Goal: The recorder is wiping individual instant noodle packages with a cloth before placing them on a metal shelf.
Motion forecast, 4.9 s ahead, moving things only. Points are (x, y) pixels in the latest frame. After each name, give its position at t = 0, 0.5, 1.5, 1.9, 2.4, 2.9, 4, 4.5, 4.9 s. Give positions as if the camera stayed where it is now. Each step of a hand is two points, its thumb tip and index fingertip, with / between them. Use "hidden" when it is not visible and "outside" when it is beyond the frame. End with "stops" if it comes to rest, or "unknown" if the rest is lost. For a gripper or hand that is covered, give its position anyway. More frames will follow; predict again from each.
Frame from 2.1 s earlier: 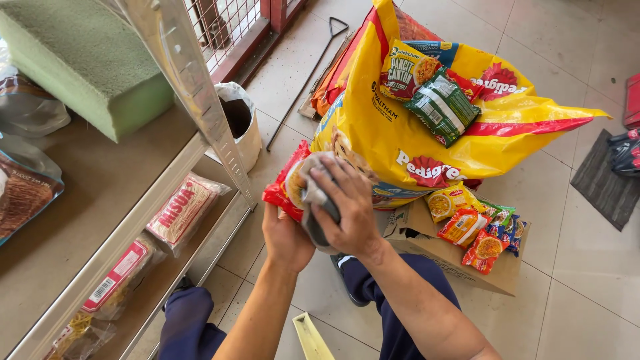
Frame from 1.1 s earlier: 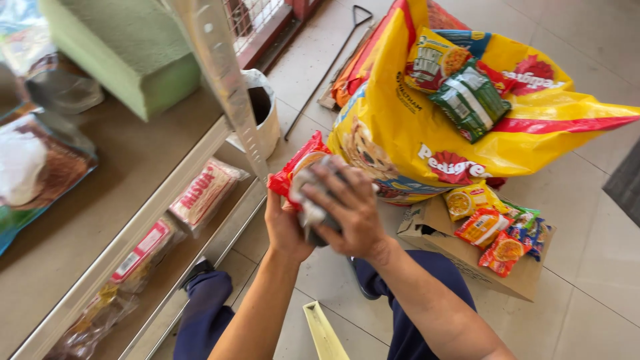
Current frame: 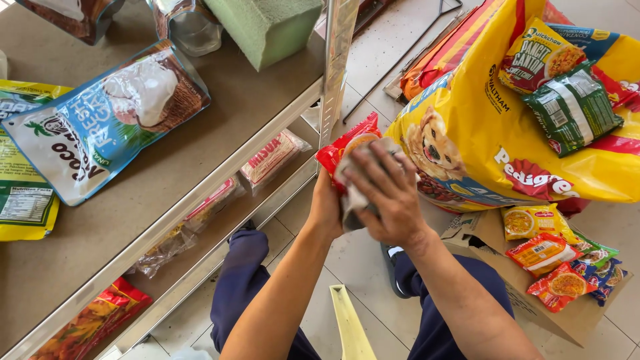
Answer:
red instant noodle packet: (350, 153) (351, 153) (359, 156) (358, 153) (354, 153) (344, 154) (339, 161) (345, 154) (338, 171)
grey and white cloth: (366, 185) (360, 187) (363, 187) (366, 184) (360, 186) (352, 188) (360, 181) (355, 185) (360, 175)
left hand: (326, 159)/(358, 151) (327, 165)/(354, 157) (331, 163)/(363, 157) (329, 162)/(363, 156) (324, 160)/(358, 155) (315, 156)/(351, 154) stops
right hand: (353, 207)/(343, 174) (346, 214)/(336, 180) (351, 201)/(347, 165) (354, 200)/(347, 165) (346, 206)/(338, 171) (335, 213)/(325, 181) (344, 196)/(337, 165) (337, 208)/(327, 177) (358, 181)/(356, 147)

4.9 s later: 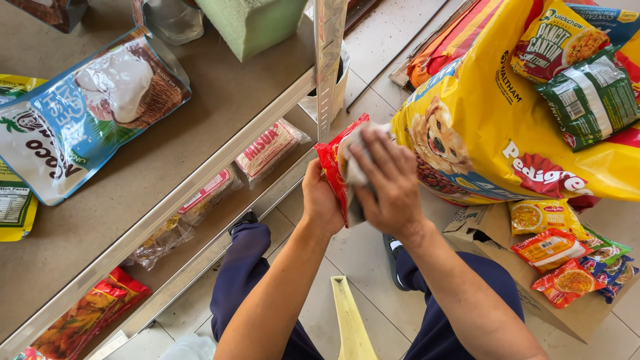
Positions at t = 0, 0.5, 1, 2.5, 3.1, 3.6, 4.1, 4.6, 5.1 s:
red instant noodle packet: (340, 165) (350, 166) (347, 171) (355, 158) (359, 164) (351, 163) (345, 170) (354, 138) (352, 133)
grey and white cloth: (362, 170) (379, 163) (372, 177) (371, 165) (382, 159) (377, 159) (373, 162) (363, 170) (358, 174)
left hand: (320, 156)/(350, 146) (326, 154)/(357, 144) (329, 153)/(359, 149) (315, 148)/(362, 132) (308, 146)/(364, 133) (307, 148)/(365, 135) (301, 147)/(364, 140) (300, 147)/(363, 143) (298, 149)/(355, 144)
right hand: (360, 177)/(358, 141) (377, 162)/(379, 126) (373, 171)/(371, 138) (360, 178)/(358, 144) (379, 159)/(381, 124) (364, 170)/(364, 135) (352, 183)/(349, 147) (341, 198)/(334, 164) (337, 203)/(327, 172)

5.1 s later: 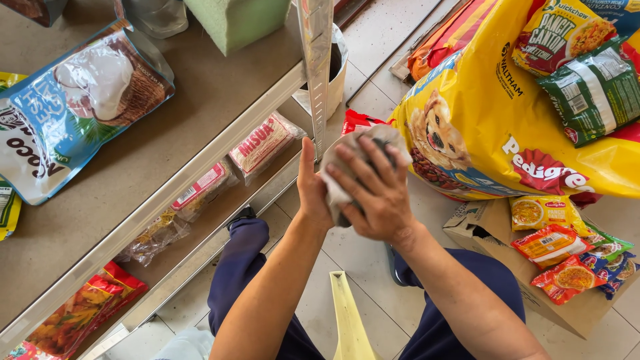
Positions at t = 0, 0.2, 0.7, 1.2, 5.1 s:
red instant noodle packet: (355, 128) (352, 160) (358, 159) (354, 160) hidden
grey and white cloth: (360, 170) (378, 155) (378, 160) (415, 171) (359, 261)
left hand: (299, 143)/(358, 139) (300, 142)/(361, 131) (331, 149)/(361, 132) (369, 164)/(336, 129) unknown
right hand: (338, 200)/(328, 168) (369, 160)/(370, 125) (373, 160)/(375, 123) (433, 144)/(403, 132) (349, 237)/(353, 229)

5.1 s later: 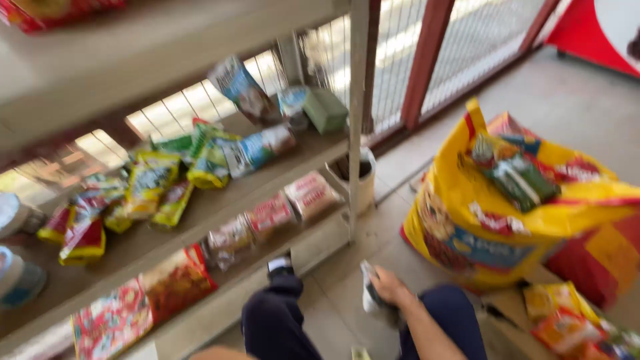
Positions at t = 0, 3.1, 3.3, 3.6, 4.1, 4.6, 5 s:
grey and white cloth: (377, 295) (363, 279) (365, 266) (381, 228) (381, 259) (388, 254) (394, 250)
red instant noodle packet: (545, 170) (545, 170) (545, 170) (545, 170) (545, 170) (545, 170) (562, 153)
right hand: (369, 270)/(372, 268) (355, 256)/(357, 256) (360, 246)/(360, 248) (374, 220)/(371, 214) (370, 233)/(368, 226) (374, 227)/(373, 221) (383, 219)/(382, 214)

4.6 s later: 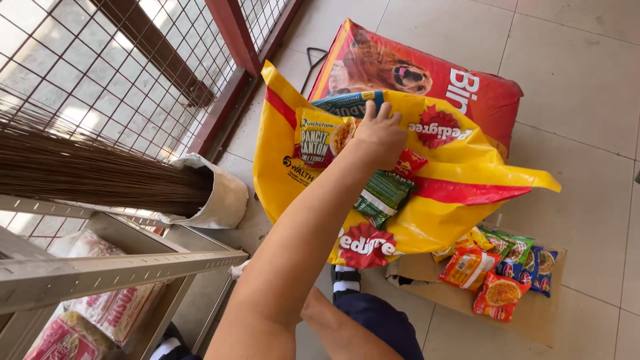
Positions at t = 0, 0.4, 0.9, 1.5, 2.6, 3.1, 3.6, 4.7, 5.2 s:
grey and white cloth: (290, 315) (292, 313) (272, 252) (175, 310) (198, 293) (188, 302) (173, 315) stops
red instant noodle packet: (405, 162) (429, 134) (223, 289) (195, 294) (192, 302) (191, 307) (188, 294) (183, 280) (186, 269)
left hand: (389, 151)/(393, 142) (404, 162)/(405, 126) (213, 289)/(215, 273) (169, 291)/(200, 266) (145, 305)/(202, 263) (147, 303)/(201, 265) (144, 304)/(202, 268) stops
right hand: (262, 282)/(259, 271) (262, 279)/(260, 268) (270, 244)/(272, 228) (180, 328)/(165, 298) (197, 300)/(187, 274) (187, 313)/(175, 286) (171, 333)/(154, 310) (176, 332)/(154, 312) (170, 343)/(151, 320)

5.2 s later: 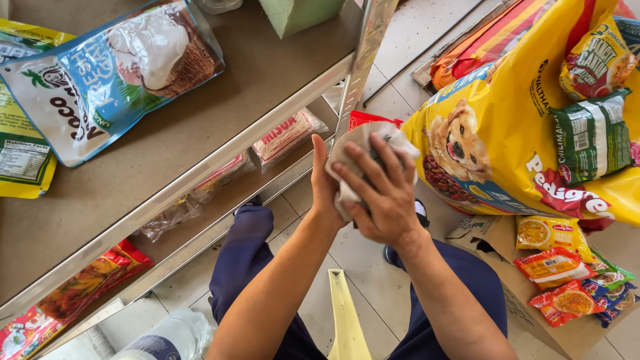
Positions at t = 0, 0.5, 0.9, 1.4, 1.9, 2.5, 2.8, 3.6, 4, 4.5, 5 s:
grey and white cloth: (368, 168) (365, 169) (376, 166) (371, 167) (379, 167) (373, 167) (387, 158) (389, 161) (377, 164) (395, 171) (452, 161)
red instant noodle packet: (367, 130) (365, 131) (361, 143) (358, 152) (362, 151) (366, 134) (358, 160) (361, 162) (372, 132) (380, 162) (394, 163)
left hand: (309, 140)/(373, 138) (309, 140)/(373, 142) (311, 142)/(381, 136) (310, 142)/(377, 133) (314, 142)/(378, 133) (312, 140)/(378, 139) (314, 138)/(380, 129) (317, 139)/(379, 134) (315, 137)/(382, 138) (369, 151)/(379, 123) (393, 163)/(387, 148)
right hand: (348, 191)/(340, 159) (342, 199)/(335, 165) (360, 183)/(356, 151) (363, 179)/(360, 147) (370, 178)/(368, 143) (354, 186)/(352, 153) (370, 170)/(376, 136) (374, 170)/(378, 135) (352, 187)/(350, 155) (401, 166)/(399, 131) (488, 140)/(457, 119)

